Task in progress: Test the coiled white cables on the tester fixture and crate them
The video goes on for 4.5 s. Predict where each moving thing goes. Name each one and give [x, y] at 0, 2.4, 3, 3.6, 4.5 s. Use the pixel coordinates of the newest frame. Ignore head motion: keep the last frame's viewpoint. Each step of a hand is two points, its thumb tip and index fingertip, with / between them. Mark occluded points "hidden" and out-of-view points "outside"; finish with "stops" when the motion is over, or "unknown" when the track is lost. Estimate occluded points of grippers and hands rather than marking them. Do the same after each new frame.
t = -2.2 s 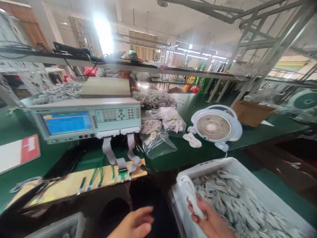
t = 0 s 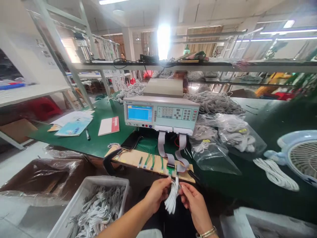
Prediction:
coiled white cable: hidden [175, 214] [170, 212] [181, 208] [175, 199]
coiled white cable: hidden outside outside [187, 232] [194, 229]
left hand: [170, 178]/[172, 183] [180, 203]/[180, 199] [173, 194]/[172, 189] [174, 191]/[169, 190] [171, 180]/[170, 185]
right hand: [183, 185]/[180, 185] outside [177, 201]/[175, 189] [178, 186]/[175, 185] [184, 188]/[180, 186]

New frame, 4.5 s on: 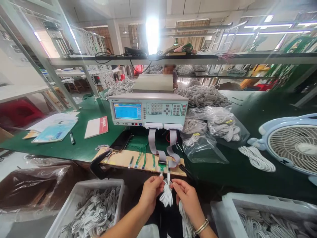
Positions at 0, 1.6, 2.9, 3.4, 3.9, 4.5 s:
coiled white cable: [185, 221] hidden [167, 207] [172, 195] [171, 195] [168, 194]
right hand: [175, 182]/[172, 181] [136, 207]/[135, 206] [168, 192]/[166, 189] [170, 180]/[168, 178] [169, 178]/[167, 177] [171, 182]/[168, 179]

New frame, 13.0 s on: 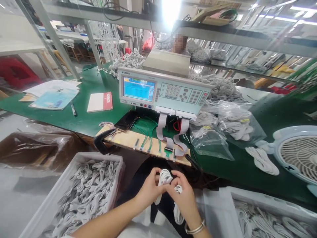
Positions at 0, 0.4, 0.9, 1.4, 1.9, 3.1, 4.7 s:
coiled white cable: [163, 182] [168, 194] [164, 195] [179, 186] [178, 183] [177, 183] hidden
coiled white cable: [178, 205] [183, 192] [181, 195] [184, 203] [186, 203] [184, 206] [151, 194]
left hand: [169, 186]/[164, 172] [172, 186]/[174, 173] [170, 176]/[169, 176] [171, 169]/[168, 170] [168, 164]/[167, 168] [170, 162]/[167, 168] [155, 177]/[160, 176]
right hand: [168, 184]/[171, 174] [176, 181]/[174, 176] [173, 187]/[173, 181] [177, 169]/[174, 167] [176, 170]/[174, 166] [181, 174]/[178, 168] [158, 181]/[157, 182]

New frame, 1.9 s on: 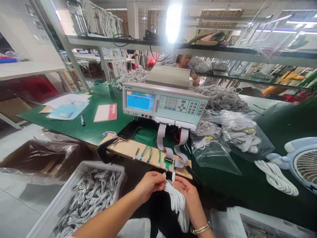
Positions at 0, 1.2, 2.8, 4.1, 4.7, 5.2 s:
coiled white cable: [183, 221] [182, 224] [148, 208] [176, 202] [175, 202] [171, 201]
left hand: [166, 176]/[165, 180] [168, 173]/[165, 180] [153, 189]/[158, 188] [169, 182]/[168, 183] [167, 179]/[165, 181] [167, 179]/[165, 181]
right hand: [174, 182]/[172, 178] [180, 186]/[177, 181] [155, 193]/[155, 195] [174, 181]/[173, 179] stops

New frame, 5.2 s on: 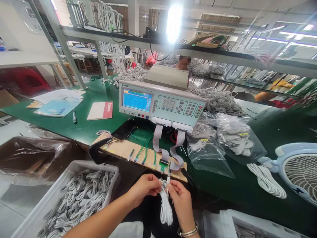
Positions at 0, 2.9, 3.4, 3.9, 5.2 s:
coiled white cable: hidden outside [159, 203] [159, 195] [168, 200]
coiled white cable: hidden hidden [187, 201] [171, 202] [183, 198]
right hand: [168, 183]/[166, 182] outside [187, 194]/[187, 180] [165, 195]/[164, 199] [171, 187]/[169, 183]

